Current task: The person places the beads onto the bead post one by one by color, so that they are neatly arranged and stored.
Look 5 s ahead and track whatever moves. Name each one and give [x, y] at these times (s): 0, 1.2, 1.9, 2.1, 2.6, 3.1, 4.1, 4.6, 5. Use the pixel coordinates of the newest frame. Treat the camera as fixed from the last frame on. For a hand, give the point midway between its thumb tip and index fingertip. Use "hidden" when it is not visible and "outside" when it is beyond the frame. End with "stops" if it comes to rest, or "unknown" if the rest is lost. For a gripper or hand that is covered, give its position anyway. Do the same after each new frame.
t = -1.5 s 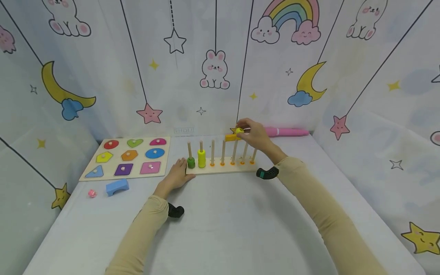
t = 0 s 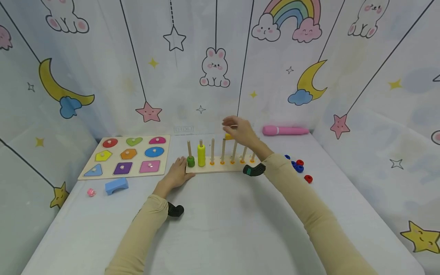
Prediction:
red bead: [300, 163] [300, 163] [298, 162] [301, 161] [283, 141] [243, 130] [213, 147] [211, 162] [211, 162]
right hand: [225, 125] [310, 157] [301, 162] [302, 159] [284, 140] [243, 131] [213, 137] [238, 127] [269, 130]

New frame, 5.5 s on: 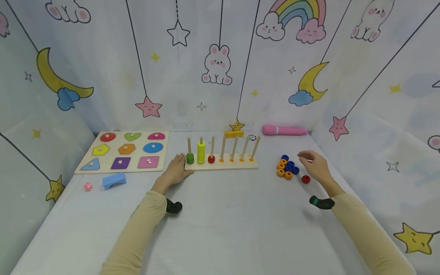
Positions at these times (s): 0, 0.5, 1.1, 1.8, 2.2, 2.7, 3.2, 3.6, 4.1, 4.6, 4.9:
red bead: [306, 180] [305, 179] [300, 158] [262, 129] [229, 133] [215, 134] [214, 136] [214, 136] [212, 156] stops
right hand: [301, 155] [305, 177] [302, 155] [262, 126] [230, 130] [215, 132] [215, 133] [219, 132] [217, 131] [252, 121] [270, 131]

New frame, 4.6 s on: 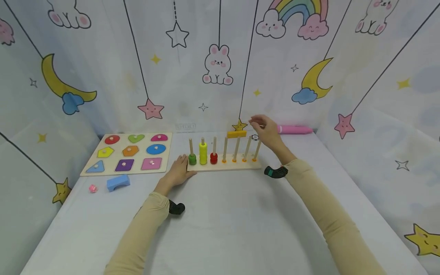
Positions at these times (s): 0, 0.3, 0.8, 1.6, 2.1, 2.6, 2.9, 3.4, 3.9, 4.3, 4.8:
blue bead: [289, 158] [289, 158] [289, 158] [286, 157] [288, 157] [290, 158] [292, 157] [281, 134] [244, 128] [228, 135] [224, 160]
right hand: [253, 121] [272, 131] [293, 144] [291, 154] [290, 157] [290, 157] [292, 154] [279, 134] [244, 128] [228, 134] [231, 132]

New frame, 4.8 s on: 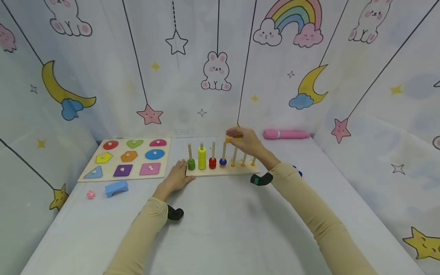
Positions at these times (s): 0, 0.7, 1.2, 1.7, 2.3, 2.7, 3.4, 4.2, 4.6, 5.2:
blue bead: [292, 168] [292, 168] [292, 168] [292, 168] [292, 168] [294, 163] [267, 134] [225, 140] [223, 160] [223, 160]
right hand: [229, 136] [268, 131] [295, 143] [302, 155] [293, 166] [296, 160] [269, 130] [224, 138] [230, 134] [275, 140]

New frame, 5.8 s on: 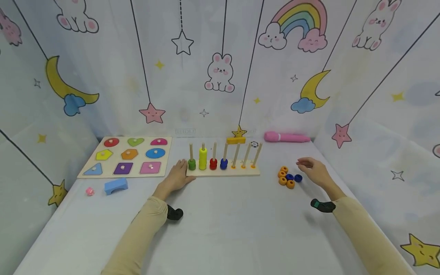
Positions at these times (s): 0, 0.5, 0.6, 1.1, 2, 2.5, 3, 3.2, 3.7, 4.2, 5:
blue bead: [298, 178] [298, 181] [298, 181] [289, 158] [229, 141] [224, 158] stops
right hand: [300, 164] [300, 179] [300, 179] [291, 156] [229, 139] [230, 138] [249, 133] [259, 130] [287, 152] [300, 174] [292, 174]

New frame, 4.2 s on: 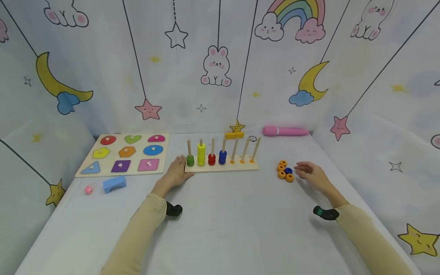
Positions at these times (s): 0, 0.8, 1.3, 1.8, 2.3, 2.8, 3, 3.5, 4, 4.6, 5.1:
blue bead: [289, 171] [288, 171] [288, 154] [266, 133] [237, 133] [225, 137] [225, 138] [223, 150] stops
right hand: [299, 168] [291, 168] [290, 152] [267, 131] [238, 130] [225, 135] [225, 135] [254, 126] [281, 147] [283, 160] [284, 163]

